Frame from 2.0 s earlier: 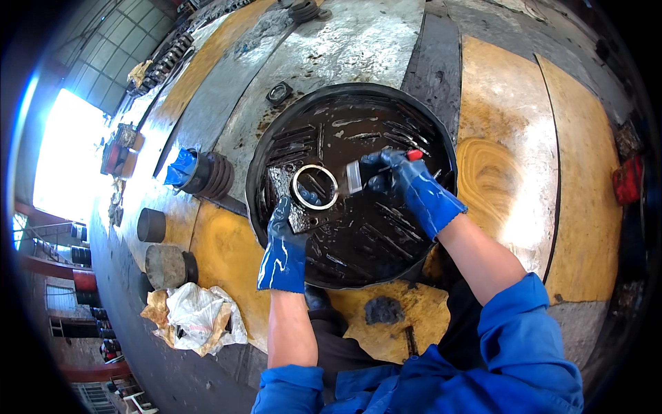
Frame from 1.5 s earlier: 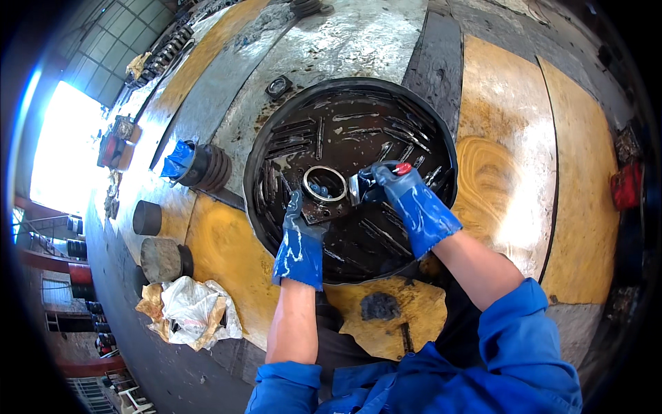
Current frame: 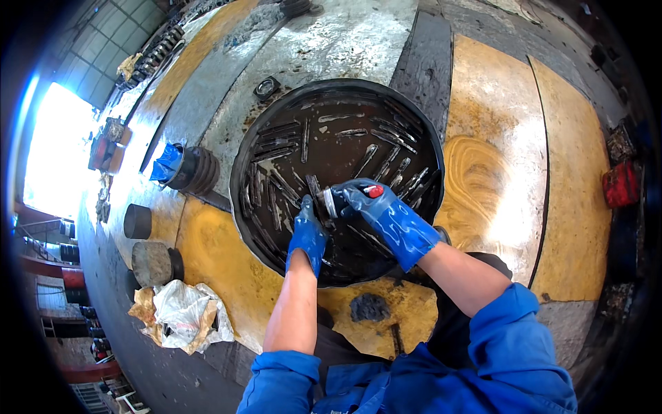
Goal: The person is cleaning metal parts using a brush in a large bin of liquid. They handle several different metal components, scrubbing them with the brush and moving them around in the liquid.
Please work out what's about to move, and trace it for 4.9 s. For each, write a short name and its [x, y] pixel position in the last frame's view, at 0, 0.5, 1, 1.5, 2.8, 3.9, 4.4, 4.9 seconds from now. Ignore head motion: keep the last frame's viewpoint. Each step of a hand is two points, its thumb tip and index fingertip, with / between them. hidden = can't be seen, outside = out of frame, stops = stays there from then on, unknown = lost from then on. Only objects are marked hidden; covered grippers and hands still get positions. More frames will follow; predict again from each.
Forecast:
red-handled brush: [341, 199] [352, 204] [353, 195] [347, 198] [330, 227] [343, 185] [339, 196] [329, 190]
square metal flange with ring: [318, 199] [335, 209] [340, 203] [330, 200] [317, 198] [309, 187] [313, 190] [304, 188]
left hand: [319, 205]/[324, 198] [326, 197]/[335, 202] [329, 195]/[342, 201] [314, 194]/[320, 198] [298, 196]/[311, 195] [300, 200]/[297, 198] [296, 201]/[295, 199] [281, 190]/[300, 190]
right hand: [346, 193]/[337, 192] [354, 191]/[349, 193] [356, 186]/[349, 188] [350, 185]/[342, 189] [335, 237]/[324, 230] [350, 173]/[341, 171] [346, 181]/[338, 182] [343, 216]/[326, 205]

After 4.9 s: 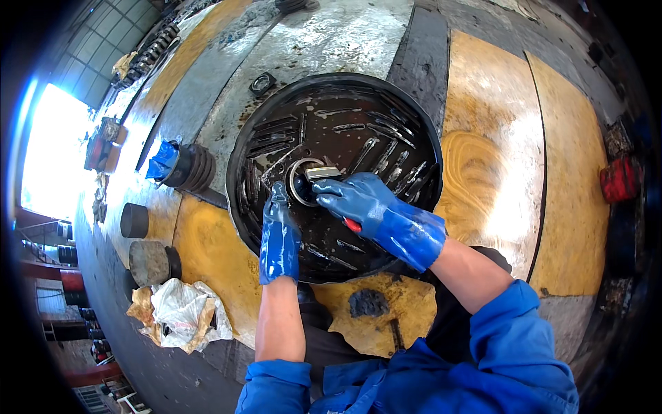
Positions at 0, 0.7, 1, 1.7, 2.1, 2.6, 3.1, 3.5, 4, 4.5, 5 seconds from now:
red-handled brush: [327, 184] [356, 140] [353, 164] [326, 185] [343, 198] [348, 190] [383, 172] [383, 167] [353, 170] [352, 184] [341, 190]
square metal flange with ring: [302, 182] [287, 183] [292, 180] [297, 198] [300, 186] [293, 189] [335, 192] [339, 186] [332, 181] [327, 199] [320, 207]
left hand: [278, 184]/[298, 185] [252, 192]/[271, 176] [251, 191]/[271, 174] [274, 183]/[297, 175] [259, 181]/[288, 167] [248, 198]/[273, 174] [293, 196]/[315, 181] [306, 190]/[325, 187] [328, 181]/[320, 180] [307, 184]/[326, 196] [310, 189]/[328, 194]
right hand: [341, 210]/[324, 199] [382, 133]/[371, 126] [372, 151]/[364, 149] [348, 172]/[335, 172] [354, 196]/[347, 192] [354, 172]/[349, 174] [358, 169]/[350, 175] [362, 168]/[354, 174] [339, 175]/[347, 176] [337, 187]/[338, 180] [335, 192]/[330, 186]

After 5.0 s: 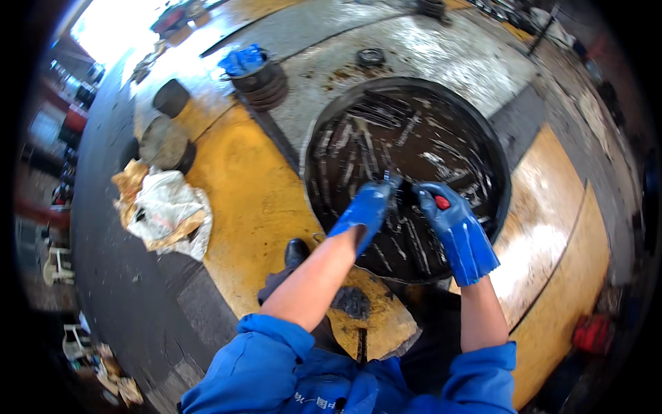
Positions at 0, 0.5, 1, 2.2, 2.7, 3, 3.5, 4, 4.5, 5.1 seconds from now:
red-handled brush: [434, 199] [422, 204] [422, 192] [442, 215] [425, 192] [444, 186] [433, 207] [430, 203] [449, 168] [442, 188]
square metal flange with ring: [398, 199] [396, 200] [384, 198] [394, 202] [388, 178] [393, 175] [381, 174] [375, 173] [378, 175] [382, 171]
left hand: [404, 179]/[410, 193] [390, 178]/[388, 188] [354, 192]/[363, 179] [377, 195]/[392, 184] [369, 144]/[387, 150] [371, 145]/[392, 151] [353, 151]/[376, 161] [347, 154]/[369, 164] [348, 143]/[371, 151] [350, 139]/[372, 142]
right hand: [428, 197]/[427, 189] [420, 210]/[417, 199] [421, 193]/[417, 185] [447, 213]/[441, 207] [422, 200]/[419, 191] [445, 196]/[443, 179] [438, 229]/[432, 216] [441, 227]/[434, 215] [457, 185]/[453, 169] [460, 187]/[452, 180]

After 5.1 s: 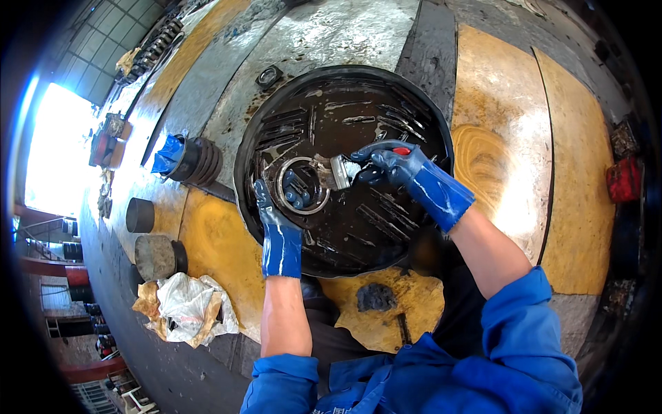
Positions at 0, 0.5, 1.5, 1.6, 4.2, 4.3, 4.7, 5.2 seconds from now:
red-handled brush: [357, 167] [348, 155] [336, 189] [336, 183] hidden hidden hidden [404, 129]
square metal flange with ring: [302, 186] [315, 185] [318, 189] [318, 188] [263, 86] stops
left hand: [256, 182]/[279, 169] [277, 175]/[298, 173] [282, 179]/[301, 176] [285, 180]/[302, 181] [362, 198]/[370, 190] [359, 199]/[367, 191] [362, 212]/[373, 196] [360, 172]/[345, 153]
right hand: [372, 155]/[363, 153] [358, 159]/[350, 150] [350, 200]/[334, 193] [346, 192]/[336, 185] unknown

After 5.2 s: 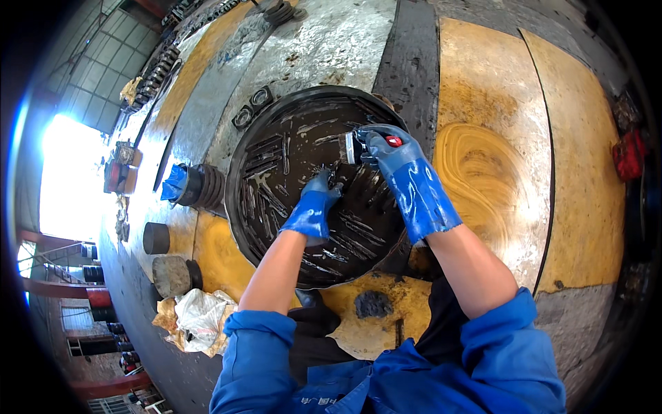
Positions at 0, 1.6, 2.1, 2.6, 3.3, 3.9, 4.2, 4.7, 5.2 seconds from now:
red-handled brush: [361, 146] hidden [371, 143] [364, 143] [360, 146] [363, 143] [356, 144] [361, 144] [342, 192]
square metal flange with ring: hidden hidden hidden hidden hidden hidden hidden [314, 205] [292, 217]
left hand: [340, 187]/[326, 170] [315, 180]/[309, 165] [313, 218]/[312, 218] [313, 216]/[314, 211] [333, 216]/[338, 202] [345, 218]/[350, 213] [337, 220]/[341, 211] [307, 224]/[307, 210] [278, 224]/[283, 220]

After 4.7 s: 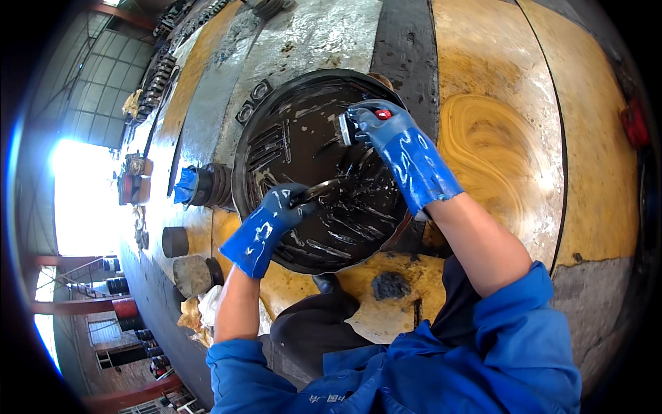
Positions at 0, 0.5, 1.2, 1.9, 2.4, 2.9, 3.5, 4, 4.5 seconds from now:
red-handled brush: [355, 125] [342, 175] [320, 180] [316, 186] [326, 188] [319, 190] [317, 190] [331, 170] [310, 190]
square metal flange with ring: [317, 191] [297, 206] [305, 188] [310, 180] [311, 185] [297, 189] [307, 184] [307, 200] [315, 204]
left hand: [311, 211]/[310, 197] [284, 213]/[289, 209] [306, 191]/[310, 188] [308, 188]/[311, 184] [302, 195]/[307, 193] [291, 195]/[295, 186] [296, 193]/[304, 188] [290, 192]/[303, 184] [294, 193]/[311, 181]
right hand: [356, 113]/[354, 112] [336, 167]/[337, 164] [321, 183]/[317, 178] [316, 187]/[311, 182] [326, 177]/[328, 179] [331, 166]/[323, 172] [320, 196]/[312, 189] [329, 167]/[330, 164] [316, 193]/[308, 184]

